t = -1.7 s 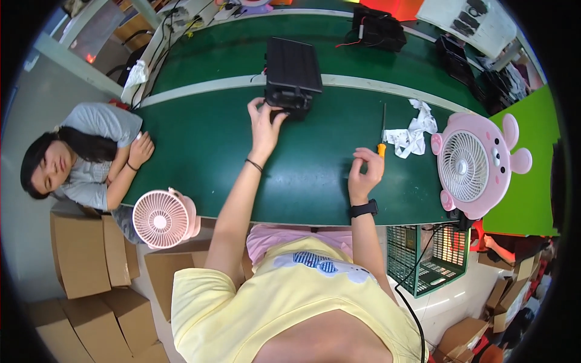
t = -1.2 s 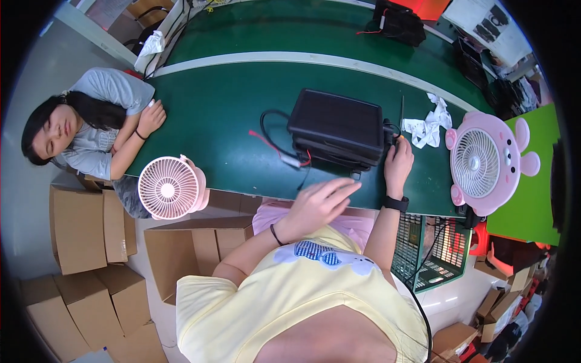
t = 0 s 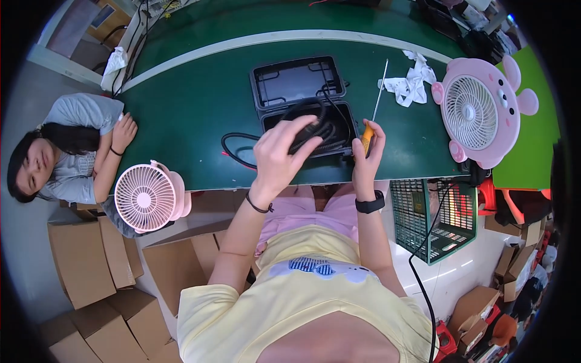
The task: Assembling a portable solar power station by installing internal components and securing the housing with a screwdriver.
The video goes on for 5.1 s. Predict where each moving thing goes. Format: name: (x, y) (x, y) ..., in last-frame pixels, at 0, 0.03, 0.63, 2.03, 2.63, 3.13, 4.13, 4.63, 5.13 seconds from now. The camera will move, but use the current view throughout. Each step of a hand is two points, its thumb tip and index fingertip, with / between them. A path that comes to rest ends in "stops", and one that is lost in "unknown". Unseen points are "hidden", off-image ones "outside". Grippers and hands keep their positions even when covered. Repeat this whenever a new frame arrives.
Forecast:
orange-handled screwdriver: (372, 123) (371, 122) (371, 119) (372, 121) (354, 56) (410, 80) (394, 118) (384, 133) (382, 133)
coiled black cable: (307, 125) (301, 123) (230, 135) stops
left hand: (320, 142)/(313, 119) (315, 139)/(305, 118) (275, 172)/(292, 165) (332, 157)/(331, 117) (327, 159)/(313, 147) (324, 166)/(316, 151) (298, 135)/(252, 112) (294, 136)/(265, 114) (292, 131)/(270, 113)
right hand: (354, 138)/(369, 122) (354, 139)/(369, 123) (352, 139)/(367, 123) (360, 134)/(375, 116) (341, 65)/(339, 64) (378, 81)/(382, 76) (364, 115)/(368, 115) (359, 129)/(362, 127) (358, 131)/(361, 128)

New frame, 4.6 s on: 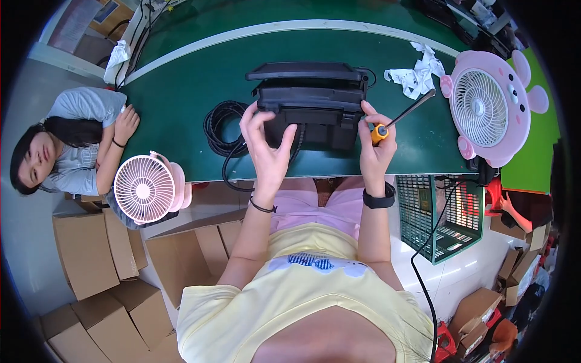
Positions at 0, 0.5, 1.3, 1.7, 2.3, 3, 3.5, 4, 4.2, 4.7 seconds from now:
black solar power station case: (309, 105) (311, 105) (309, 102) (310, 102) (309, 75) (301, 73) (303, 79) (310, 80) (306, 76) (302, 77)
orange-handled screwdriver: (389, 125) (387, 124) (384, 135) (394, 116) (341, 70) (318, 104) (370, 117) (383, 122) (371, 134) (352, 136)
left hand: (295, 128)/(265, 105) (293, 122)/(269, 103) (292, 121)/(273, 114) (291, 121)/(271, 111) (292, 82)/(279, 60) (291, 90)/(278, 77) (288, 93)/(282, 82) (319, 75)/(312, 41) (300, 63)/(290, 47) (287, 84)/(262, 60)
right hand: (363, 120)/(366, 119) (362, 123)/(365, 120) (354, 132)/(353, 118) (358, 109)/(360, 105) (343, 72)/(348, 68) (336, 89)/(339, 68) (351, 102)/(353, 90) (367, 130)/(377, 119) (364, 148)/(376, 124) (358, 155)/(359, 138)

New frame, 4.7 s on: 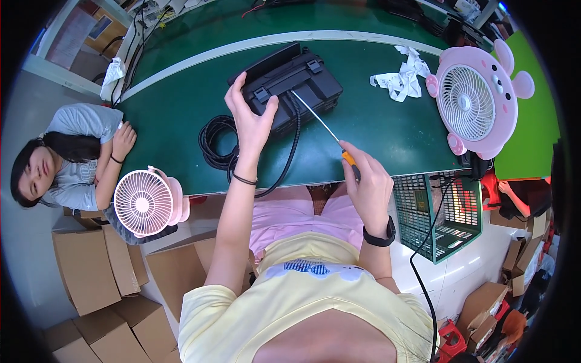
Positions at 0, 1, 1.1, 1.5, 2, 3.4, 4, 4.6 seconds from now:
black solar power station case: (289, 89) (287, 88) (288, 88) (288, 89) (287, 87) (286, 104) (303, 136) (299, 144)
orange-handled screwdriver: (340, 142) (336, 144) (337, 143) (330, 141) (331, 154) (351, 182) (388, 126) (386, 137)
left hand: (275, 97)/(249, 75) (273, 101)/(261, 85) (273, 101)/(261, 85) (273, 102)/(261, 86) (273, 102)/(262, 87) (272, 134)/(257, 140) (289, 182)/(253, 135) (293, 181)/(282, 161)
right hand: (347, 161)/(347, 144) (342, 162)/(340, 139) (344, 164)/(340, 141) (344, 165)/(337, 144) (341, 161)/(328, 142) (352, 201)/(348, 169) (366, 128)/(378, 120) (359, 140)/(375, 134)

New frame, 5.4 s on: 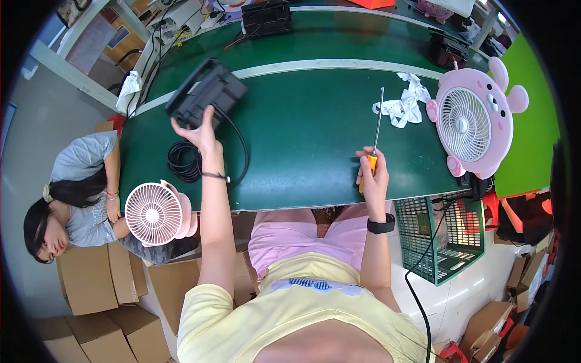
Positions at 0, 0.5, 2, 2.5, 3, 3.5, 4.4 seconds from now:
black solar power station case: (206, 94) (179, 100) (169, 113) stops
black solar power station case: (267, 18) (267, 18) (262, 42) (297, 100) (320, 139) (318, 146) (313, 145)
orange-handled screwdriver: (374, 152) (375, 160) (372, 161) (379, 157) (392, 158) (384, 165) (387, 161)
coiled black cable: (186, 161) (125, 184) stops
coiled black cable: hidden hidden hidden hidden (325, 156) (329, 172) (244, 139)
left hand: (211, 107)/(173, 117) (193, 110)/(166, 114) (269, 77)/(269, 92) (327, 135)/(322, 108) (333, 188)/(334, 169) (330, 188)/(329, 157) (306, 220)/(316, 215)
right hand: (363, 156)/(364, 148) (364, 165)/(366, 156) (362, 165)/(364, 157) (368, 161)/(371, 150) (374, 162)/(384, 148) (364, 176)/(376, 160) (366, 174)/(378, 158)

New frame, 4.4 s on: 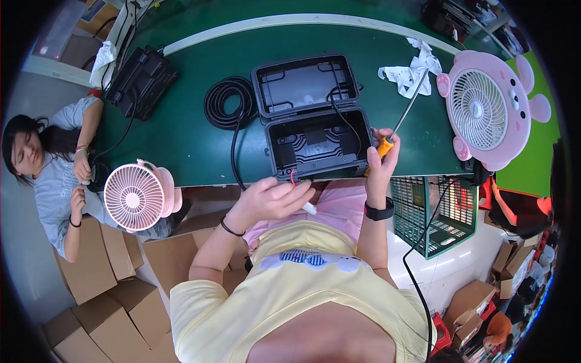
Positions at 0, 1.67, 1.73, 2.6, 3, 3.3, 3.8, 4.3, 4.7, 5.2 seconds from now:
black solar power station case: (311, 116) (309, 152) (308, 155) (294, 121) (290, 121) (294, 119) (291, 108) stops
orange-handled screwdriver: (392, 135) (396, 106) (387, 98) (387, 114) (385, 111) (385, 113) (368, 120) (367, 117) (353, 124) (358, 122)
left hand: (299, 195)/(311, 190) (310, 197)/(347, 181) (308, 203)/(345, 188) (309, 173)/(320, 167) (285, 169)/(278, 144) (282, 160)/(265, 141) (279, 134)/(253, 127) (262, 130)/(256, 123) (262, 126)/(225, 105) (259, 128)/(231, 100)
right hand: (368, 147)/(382, 130) (374, 112)/(383, 103) (367, 103)/(375, 94) (359, 118)/(370, 116) (359, 116)/(368, 113) (364, 118)/(370, 114) (351, 121)/(360, 119) (349, 117)/(360, 115) (345, 130)/(353, 122) (338, 131)/(343, 109)

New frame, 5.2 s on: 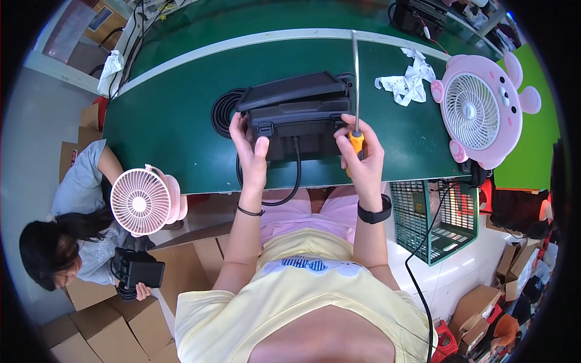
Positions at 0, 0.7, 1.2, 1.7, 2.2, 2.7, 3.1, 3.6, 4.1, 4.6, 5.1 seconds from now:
black solar power station case: (296, 116) (297, 102) (297, 93) (300, 90) (306, 89) stops
orange-handled screwdriver: (357, 129) (355, 93) (357, 94) (361, 147) (345, 151) (341, 150) (336, 150) (335, 167) (328, 161) (321, 162) (361, 164)
left hand: (264, 136)/(237, 111) (260, 101)/(244, 91) (264, 100)/(245, 85) (262, 92)/(246, 79) (277, 104)/(248, 86) (280, 110)/(249, 90) (280, 110)/(249, 91) (278, 109)/(250, 88) (279, 112)/(248, 91) (278, 110)/(248, 90) (278, 102)/(256, 78)
right hand: (339, 138)/(343, 117) (333, 103)/(351, 90) (333, 100)/(347, 86) (360, 168)/(365, 134) (350, 169)/(351, 145) (345, 169)/(347, 146) (340, 172)/(343, 148) (338, 170)/(330, 150) (330, 181)/(329, 155) (322, 179)/(325, 151) (345, 169)/(348, 149)

